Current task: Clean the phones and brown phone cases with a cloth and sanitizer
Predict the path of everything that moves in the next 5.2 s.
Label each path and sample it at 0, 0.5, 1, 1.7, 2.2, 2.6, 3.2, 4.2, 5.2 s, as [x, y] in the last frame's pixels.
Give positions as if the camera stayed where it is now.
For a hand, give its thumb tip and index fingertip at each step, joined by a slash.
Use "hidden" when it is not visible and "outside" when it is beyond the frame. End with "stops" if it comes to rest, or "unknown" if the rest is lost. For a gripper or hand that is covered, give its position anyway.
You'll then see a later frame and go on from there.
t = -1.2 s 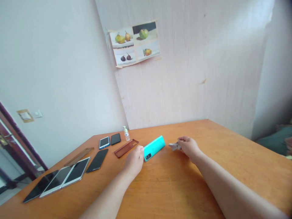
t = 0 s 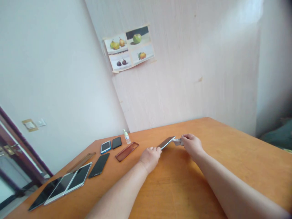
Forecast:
reddish-brown phone case: [127, 151] [127, 151] [127, 151] [128, 144] [144, 157] [145, 161] [147, 168] [147, 170] [145, 169]
grey cleaning cloth: [178, 142] [177, 144] [172, 148] [171, 147] [169, 144] [166, 147] [165, 149] [151, 166] [144, 173]
left hand: [160, 153]/[160, 155] [163, 156]/[160, 158] [129, 155]/[124, 149] [121, 144]/[123, 148] [137, 152]/[137, 156] [138, 155]/[139, 160] [139, 158]/[140, 161] [146, 185]/[142, 165] [144, 183]/[141, 165]
right hand: [182, 139]/[181, 137] [181, 140]/[181, 139] [175, 151]/[176, 154] [172, 146]/[176, 149] [171, 143]/[173, 146] [168, 145]/[171, 149] [167, 147]/[170, 150] [157, 166]/[154, 168] [150, 168]/[149, 171]

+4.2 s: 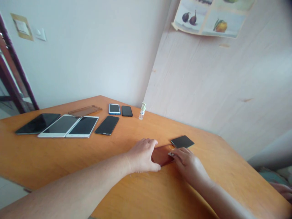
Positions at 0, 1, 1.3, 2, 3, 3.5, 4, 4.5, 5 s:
grey cleaning cloth: [172, 155] [165, 158] [170, 167] stops
small clear sanitizer bottle: [142, 113] [142, 113] [142, 113] [141, 115] [186, 170] [185, 175] stops
pale green pump head with tube: [144, 106] [144, 106] [144, 106] [144, 107] [175, 148] [174, 153] [173, 152] [175, 152] [176, 151]
left hand: [159, 169]/[158, 147] [158, 167]/[157, 148] [163, 166]/[156, 146] [168, 165]/[155, 148] [165, 170]/[157, 144] stops
right hand: [175, 157]/[169, 157] [170, 157]/[165, 157] [164, 129]/[162, 129] [141, 110]/[143, 112] [172, 154]/[171, 142] [171, 157]/[169, 148] [171, 154]/[170, 149] [172, 154]/[172, 149] [174, 153]/[173, 148]

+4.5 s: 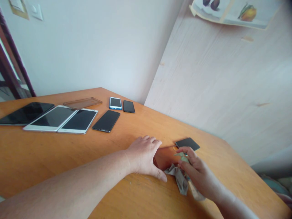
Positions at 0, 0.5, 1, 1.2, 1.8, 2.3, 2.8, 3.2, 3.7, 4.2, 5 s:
small clear sanitizer bottle: [193, 187] [195, 186] [195, 187] [195, 188] [195, 188] [196, 189] [196, 188] [196, 188] [195, 189] [194, 187] [187, 175]
pale green pump head with tube: [183, 158] [184, 157] [185, 158] [184, 157] [183, 158] [186, 158] [186, 157] [185, 157] [185, 158] [184, 156] [174, 152]
right hand: [179, 160]/[177, 153] [181, 159]/[179, 152] [182, 158]/[180, 153] [183, 159]/[180, 153] [181, 160]/[179, 153] [181, 160]/[180, 154] [183, 159]/[181, 151] [182, 158]/[180, 150] [180, 160]/[178, 154] [180, 159]/[179, 151] [180, 152]/[175, 144]

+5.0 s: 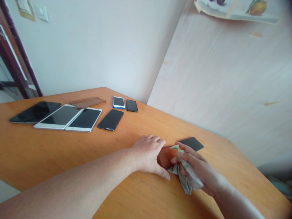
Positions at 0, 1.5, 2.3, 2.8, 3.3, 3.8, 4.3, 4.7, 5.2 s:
small clear sanitizer bottle: [192, 174] [202, 169] [188, 159] [180, 152] [183, 150] [178, 152] [179, 147] [188, 152] [195, 159]
pale green pump head with tube: [179, 151] [186, 147] [177, 149] [172, 143] [174, 139] [174, 134] [179, 128] [195, 136] [214, 149]
left hand: [173, 179]/[163, 149] [171, 178]/[164, 149] [171, 149]/[174, 140] [168, 140]/[170, 140] [169, 138]/[167, 133] [185, 149]/[181, 144] [190, 143]/[181, 139] [202, 151]/[189, 148] [208, 165]/[198, 162]
right hand: [184, 151]/[178, 143] [192, 148]/[182, 147] [183, 160]/[179, 148] [184, 156]/[177, 148] [188, 154]/[180, 154] [189, 160]/[178, 154] [180, 170]/[181, 176] [201, 150]/[195, 151] [211, 152]/[203, 155]

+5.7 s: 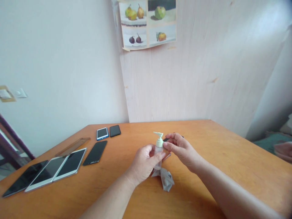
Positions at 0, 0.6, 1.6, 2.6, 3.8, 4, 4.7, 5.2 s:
small clear sanitizer bottle: [158, 158] [158, 156] [156, 153] [155, 151] [155, 150] [155, 150] [156, 156] [152, 155]
pale green pump head with tube: [160, 140] [162, 141] [175, 132] [177, 130] [177, 131] [178, 131] [174, 141] [168, 151]
left hand: [167, 153]/[164, 154] [167, 154]/[164, 154] [165, 156]/[160, 157] [161, 155]/[158, 152] [161, 153]/[159, 150] [162, 154]/[161, 150] [163, 159]/[158, 159] [158, 156]/[155, 155]
right hand: [165, 143]/[166, 139] [164, 145]/[163, 142] [175, 132]/[173, 136] [179, 130]/[176, 133] [178, 132]/[176, 132] [180, 131]/[178, 131] [176, 143]/[172, 143] [167, 153]/[167, 154]

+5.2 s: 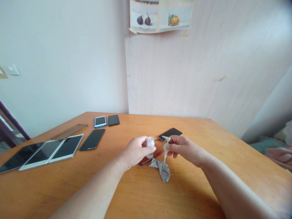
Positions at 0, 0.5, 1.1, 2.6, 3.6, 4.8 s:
small clear sanitizer bottle: [150, 147] [136, 134] [138, 135] [139, 130] stops
pale green pump head with tube: [167, 144] [167, 140] [164, 142] [165, 135] [164, 135] [157, 133]
left hand: [156, 148]/[153, 147] [143, 137]/[140, 137] [142, 139]/[141, 136] [163, 131]/[166, 131] [161, 132]/[166, 129] [155, 128]/[155, 123]
right hand: [166, 147]/[165, 147] [167, 143]/[165, 142] [164, 147]/[165, 148] [167, 138]/[162, 134] [166, 138]/[161, 135] [161, 141]/[162, 150]

